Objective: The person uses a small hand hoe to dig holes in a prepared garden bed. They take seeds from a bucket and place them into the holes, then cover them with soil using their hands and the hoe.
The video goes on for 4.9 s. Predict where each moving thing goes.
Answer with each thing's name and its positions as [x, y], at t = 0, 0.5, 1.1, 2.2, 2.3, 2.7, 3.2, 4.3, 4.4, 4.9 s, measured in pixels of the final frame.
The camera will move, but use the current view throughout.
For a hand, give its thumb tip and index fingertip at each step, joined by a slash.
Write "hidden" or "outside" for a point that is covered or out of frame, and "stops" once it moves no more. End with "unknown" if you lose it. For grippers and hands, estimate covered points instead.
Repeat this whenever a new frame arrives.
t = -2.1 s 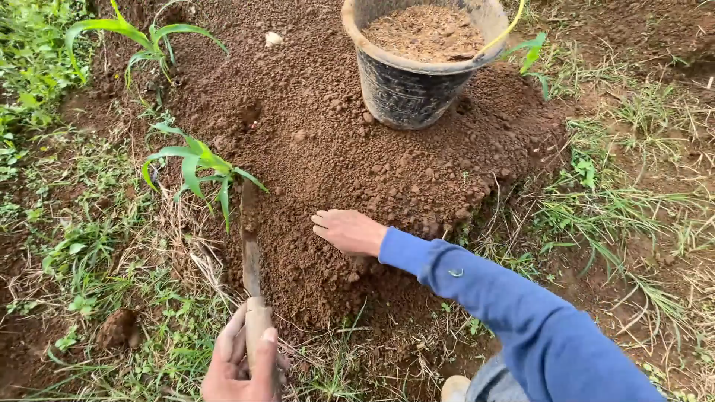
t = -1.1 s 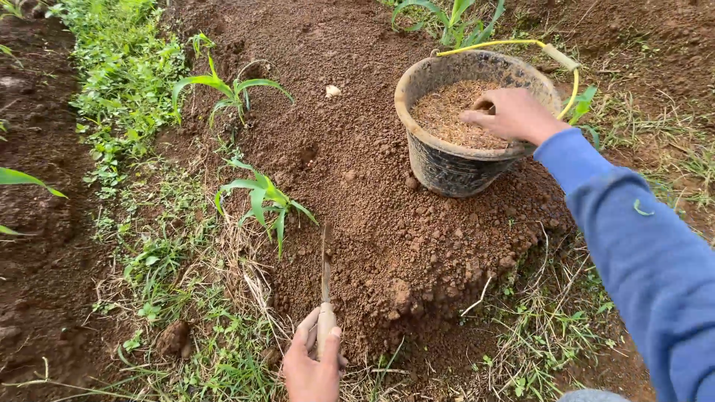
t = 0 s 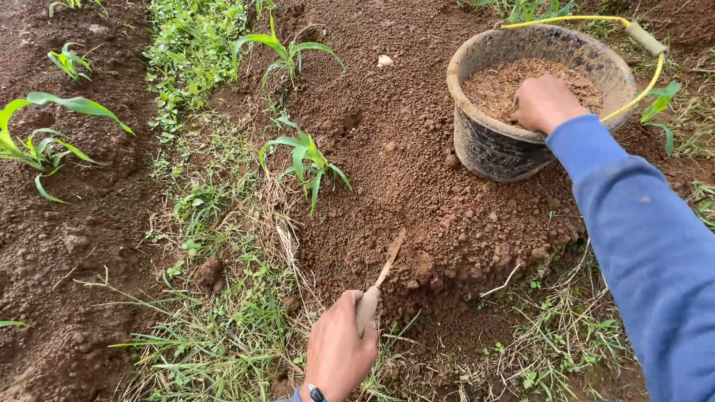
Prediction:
small hand hoe with wooden handle: [381, 279] [409, 242] [425, 233] [389, 217] [377, 219] [358, 216] [358, 216] [380, 220] [389, 222] [399, 242]
left hand: [367, 325]/[366, 314] [399, 267]/[395, 277] [420, 266]/[414, 248] [380, 245]/[374, 233] [372, 247]/[365, 234] [354, 242]/[346, 230] [357, 243]/[349, 233] [381, 253]/[370, 254] [386, 260]/[378, 262] [395, 278]/[387, 283]
right hand: [514, 118]/[527, 121] [532, 88]/[544, 79] [546, 83]/[563, 73] [439, 218]/[443, 208] [434, 216]/[434, 206] [433, 225]/[424, 209] [435, 221]/[432, 220] [444, 197]/[425, 195] [444, 192]/[429, 179] [441, 202]/[428, 203]

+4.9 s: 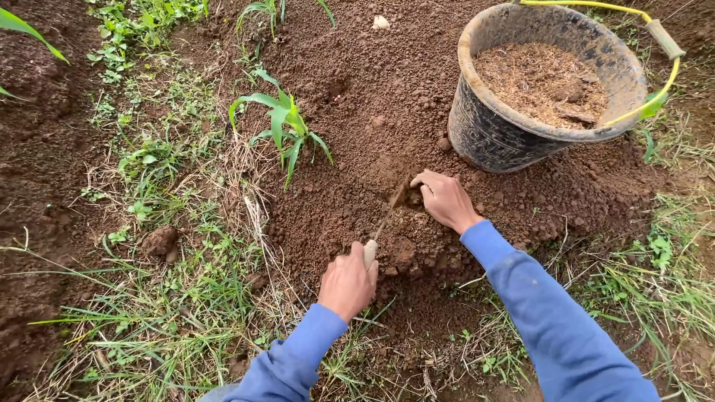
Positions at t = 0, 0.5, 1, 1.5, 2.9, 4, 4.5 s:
small hand hoe with wooden handle: [382, 224] [370, 222] [375, 226] [388, 227] [313, 189] [303, 185] [323, 178]
black bucket with yellow handle: [543, 87] [543, 87] [543, 87] [543, 87] [543, 87] [512, 60] [500, 53]
left hand: [375, 263]/[365, 267] [366, 258]/[352, 263] [366, 268]/[356, 269] [377, 267]/[364, 265] [317, 223]/[304, 230] [300, 220]/[288, 224] [319, 216]/[312, 196]
right hand: [427, 186]/[412, 186] [423, 187]/[411, 175] [409, 211]/[397, 197] [439, 180]/[432, 172] [375, 224]/[375, 197] [517, 86]/[512, 77] [505, 88]/[511, 79]

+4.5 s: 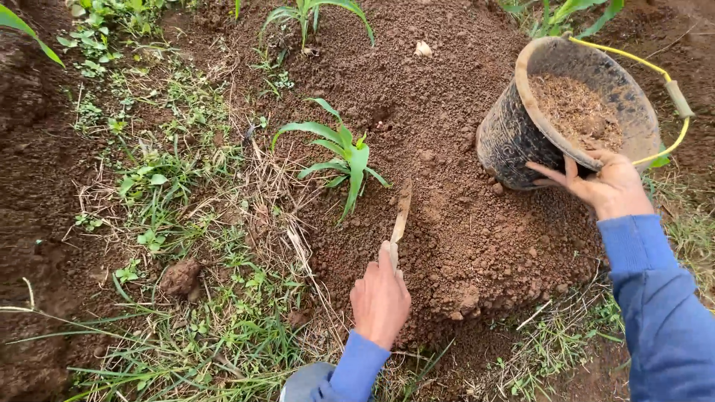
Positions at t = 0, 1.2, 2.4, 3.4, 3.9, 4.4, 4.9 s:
small hand hoe with wooden handle: [398, 230] [391, 199] [322, 211] [235, 163] [244, 132] [254, 133] [250, 139]
black bucket with yellow handle: [570, 115] [587, 113] [564, 121] stops
left hand: [397, 271]/[385, 248] [394, 221]/[387, 219] [318, 247]/[281, 235] [218, 161]/[187, 176] [230, 126]/[207, 125] [244, 128]/[226, 124] [239, 127]/[221, 126]
right hand: [580, 154]/[576, 141] [584, 153]/[583, 152] [577, 165]/[531, 164] [558, 106]/[567, 110] [561, 80]/[561, 80] [388, 171]/[395, 168] [391, 195]/[384, 192]

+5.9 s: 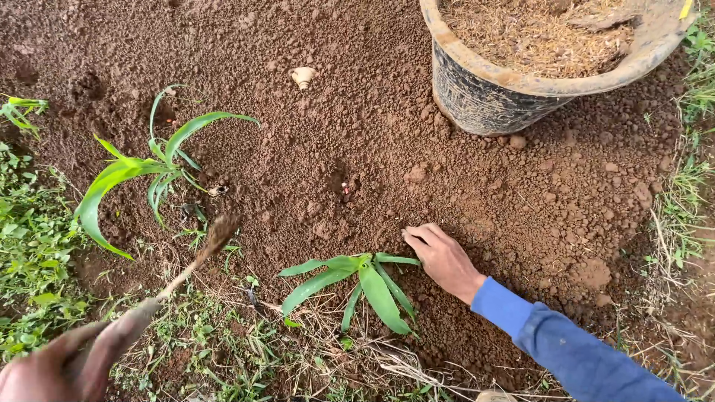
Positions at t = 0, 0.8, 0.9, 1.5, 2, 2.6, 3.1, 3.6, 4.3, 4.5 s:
small hand hoe with wooden handle: hidden [339, 172] [342, 185] [358, 190] [367, 196] [364, 187] [346, 181] [341, 189] [368, 197] [350, 174]
right hand: [419, 245]/[403, 234] [421, 206]/[430, 170] [421, 207]/[430, 172] [426, 206]/[432, 172] [431, 207]/[430, 177] [440, 201]/[433, 169] [427, 172]/[427, 143] [417, 222]/[396, 216] [429, 212]/[433, 176] [419, 208]/[419, 177]

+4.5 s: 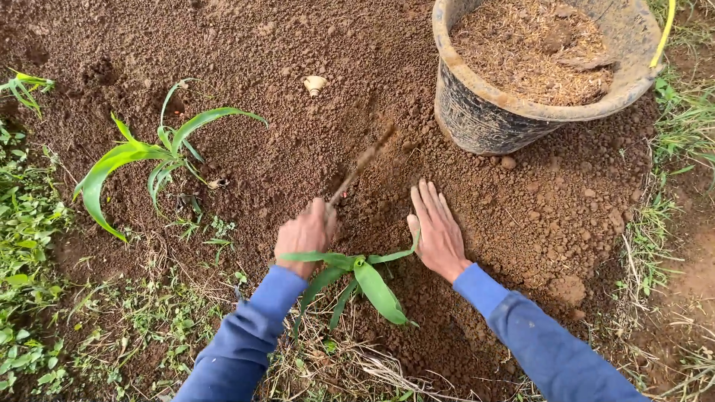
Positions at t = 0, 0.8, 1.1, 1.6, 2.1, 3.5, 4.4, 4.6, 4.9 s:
small hand hoe with wooden handle: [349, 181] [355, 203] [320, 192] [298, 180] [301, 203] [301, 213] [317, 213] [314, 206] [342, 232]
left hand: [334, 217]/[323, 225] [345, 234]/[335, 241] [317, 228]/[301, 237] [293, 207]/[285, 222] [295, 233]/[283, 231] [294, 244]/[288, 250] [290, 253]/[286, 238] [280, 259]/[285, 236] [318, 257]/[308, 249]
right hand: [412, 218]/[413, 189] [414, 218]/[420, 187] [391, 199]/[381, 182] [383, 262]/[384, 226] [403, 237]/[393, 215] [355, 219]/[357, 198] [393, 206]/[386, 187] [394, 209]/[385, 192] [398, 211]/[386, 194]

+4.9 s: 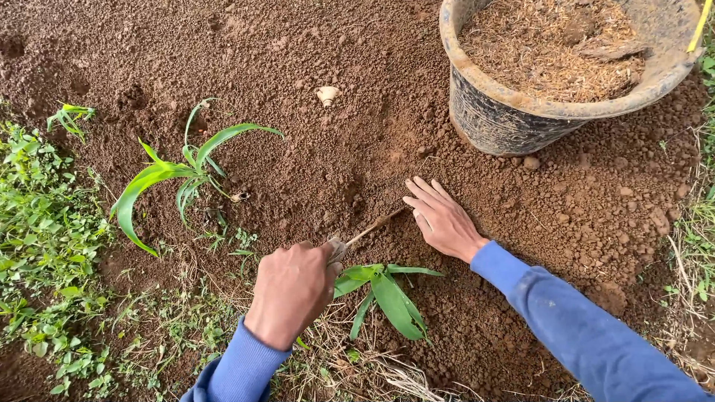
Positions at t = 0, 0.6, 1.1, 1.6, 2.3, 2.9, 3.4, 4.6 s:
small hand hoe with wooden handle: [357, 238] [374, 224] [376, 227] [235, 298] [273, 354] [275, 353] [275, 349] [281, 348]
left hand: [334, 263]/[324, 256] [358, 235]/[350, 240] [355, 249]/[347, 260] [230, 346]/[233, 315] [264, 373]/[255, 387] [263, 372]/[258, 384] [264, 370]/[262, 389] [269, 365]/[264, 380]
right hand: [415, 214]/[403, 197] [418, 212]/[401, 204] [424, 213]/[404, 208] [454, 135]/[446, 125] [521, 66]/[534, 60] [389, 204]/[390, 200] [387, 218]/[392, 219] [404, 205]/[387, 193]

